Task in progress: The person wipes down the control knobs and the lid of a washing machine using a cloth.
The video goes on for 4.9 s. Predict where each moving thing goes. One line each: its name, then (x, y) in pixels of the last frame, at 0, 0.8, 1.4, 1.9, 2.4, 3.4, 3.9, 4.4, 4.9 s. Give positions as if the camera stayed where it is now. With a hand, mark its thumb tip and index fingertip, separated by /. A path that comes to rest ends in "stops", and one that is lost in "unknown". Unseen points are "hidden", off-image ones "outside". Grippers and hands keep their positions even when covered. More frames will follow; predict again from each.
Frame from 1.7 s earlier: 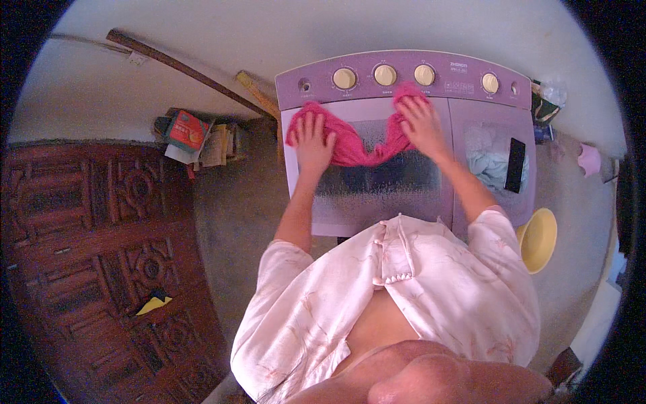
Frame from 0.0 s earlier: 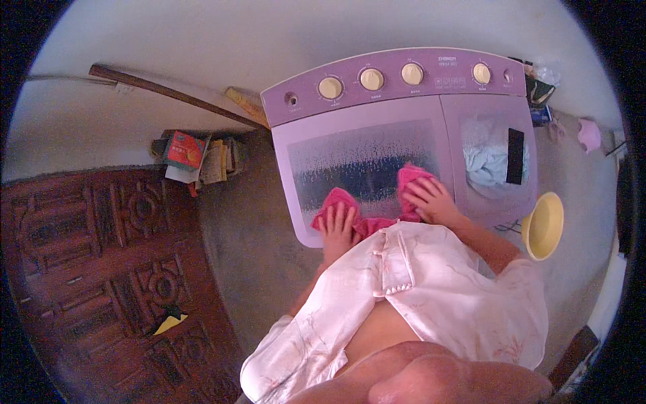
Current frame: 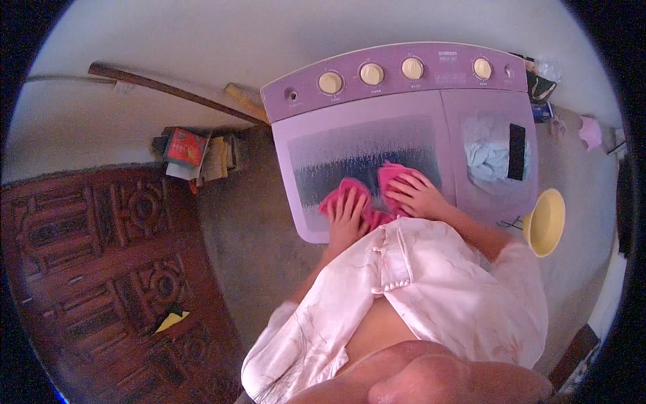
pink cloth: (371, 207) (362, 163) (370, 196) (369, 179) (355, 127) (357, 119) (356, 119) (359, 123) (366, 122)
left hand: (359, 218)/(354, 193) (358, 176)/(350, 150) (367, 215)/(363, 189) (328, 178)/(302, 165) (325, 102)/(293, 87) (335, 97)/(317, 74) (333, 95)/(323, 67) (336, 98)/(314, 76) (343, 109)/(321, 93)
right hand: (406, 205)/(392, 190) (381, 168)/(370, 152) (393, 205)/(377, 193) (420, 151)/(421, 129) (372, 89)/(378, 63) (374, 88)/(374, 63) (369, 88)/(362, 60) (374, 90)/(375, 61) (380, 102)/(382, 74)

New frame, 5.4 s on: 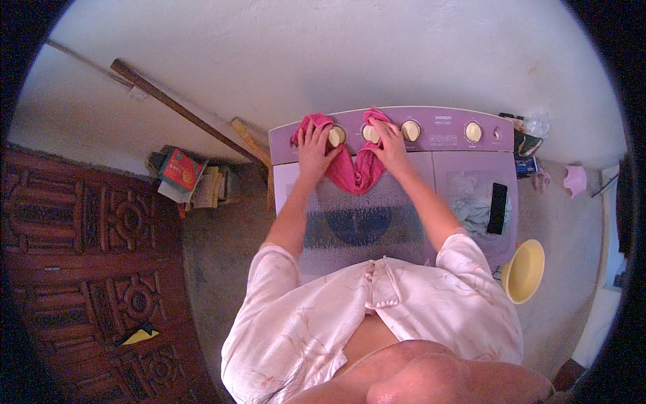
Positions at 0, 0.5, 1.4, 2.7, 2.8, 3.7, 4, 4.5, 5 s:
left hand: (341, 149)/(331, 123) (340, 145)/(326, 122) (343, 147)/(332, 119) (341, 146)/(322, 129) (340, 148)/(320, 133) (341, 145)/(323, 128) (347, 145)/(342, 123) (342, 143)/(329, 125) (342, 149)/(323, 134)
right hand: (370, 145)/(371, 116) (372, 143)/(368, 112) (377, 150)/(385, 123) (374, 148)/(377, 125) (376, 150)/(383, 127) (375, 145)/(381, 121) (369, 142)/(363, 122) (370, 140)/(373, 118) (372, 146)/(382, 124)

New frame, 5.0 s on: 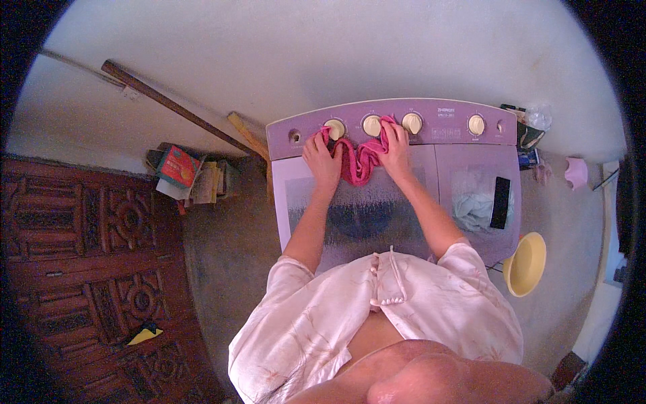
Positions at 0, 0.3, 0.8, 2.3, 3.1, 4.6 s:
left hand: (341, 143)/(320, 128) (345, 135)/(340, 114) (341, 135)/(330, 116) (346, 133)/(343, 121) (346, 156)/(330, 134) (340, 146)/(318, 126)
right hand: (372, 140)/(381, 117) (365, 135)/(359, 111) (372, 136)/(374, 112) (365, 134)/(362, 115) (371, 124)/(377, 107) (365, 123)/(376, 112)

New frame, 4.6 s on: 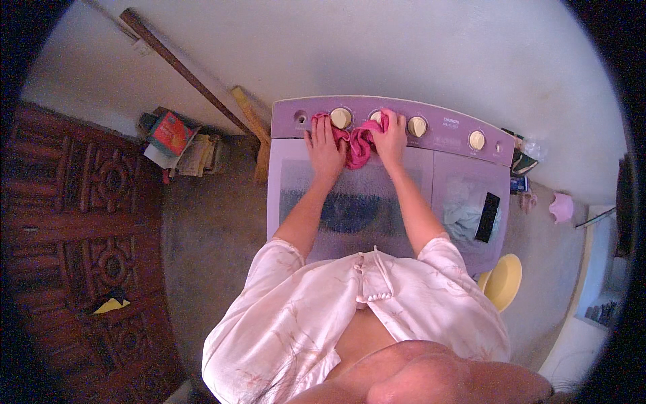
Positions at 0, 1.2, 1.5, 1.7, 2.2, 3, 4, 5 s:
pink cloth: (359, 143) (363, 142) (362, 142) (363, 143) (362, 135) (358, 130) (350, 136) (355, 134)
left hand: (342, 137)/(325, 113) (342, 137)/(327, 114) (341, 137)/(326, 114) (343, 137)/(327, 114) (346, 115)/(331, 105) (345, 109)/(333, 107) (330, 112)/(316, 95) (340, 124)/(326, 113)

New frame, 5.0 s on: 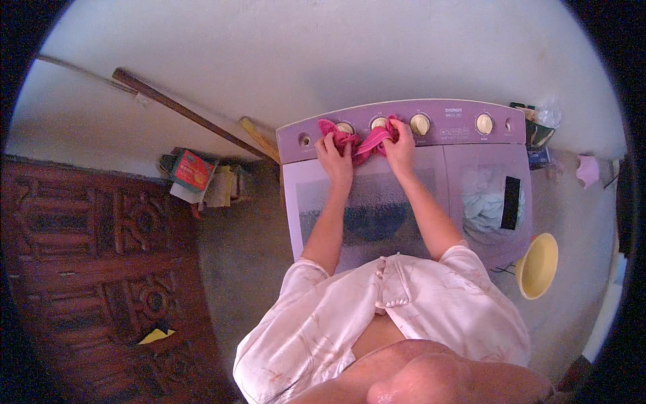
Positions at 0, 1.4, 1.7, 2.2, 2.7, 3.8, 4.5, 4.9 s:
left hand: (346, 138)/(330, 130) (347, 121)/(334, 114) (347, 121)/(333, 114) (348, 132)/(333, 124) (346, 123)/(335, 115) (350, 120)/(339, 110) (352, 130)/(341, 121) (350, 128)/(334, 120)
right hand: (382, 132)/(389, 118) (378, 125)/(383, 111) (377, 127)/(383, 113) (380, 135)/(392, 121) (380, 123)/(387, 111) (380, 118)/(380, 106) (378, 125)/(381, 112) (380, 131)/(389, 116)

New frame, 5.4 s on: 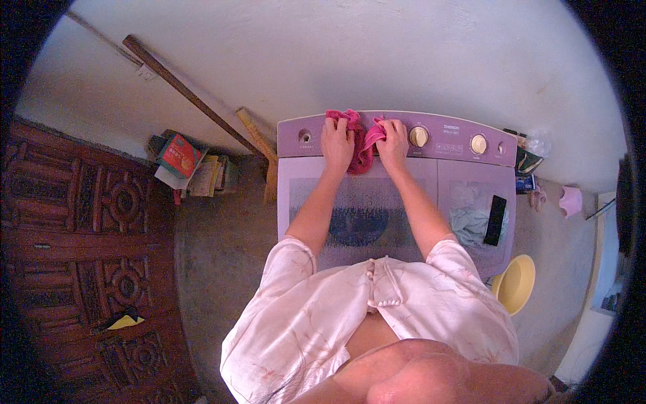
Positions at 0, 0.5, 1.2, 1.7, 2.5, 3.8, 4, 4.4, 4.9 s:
left hand: (349, 129)/(343, 117) (347, 139)/(337, 127) (351, 137)/(337, 124) (348, 141)/(333, 129) (349, 142)/(334, 130) (348, 139)/(334, 126) (347, 144)/(330, 132) (349, 136)/(339, 122) (351, 131)/(345, 120)

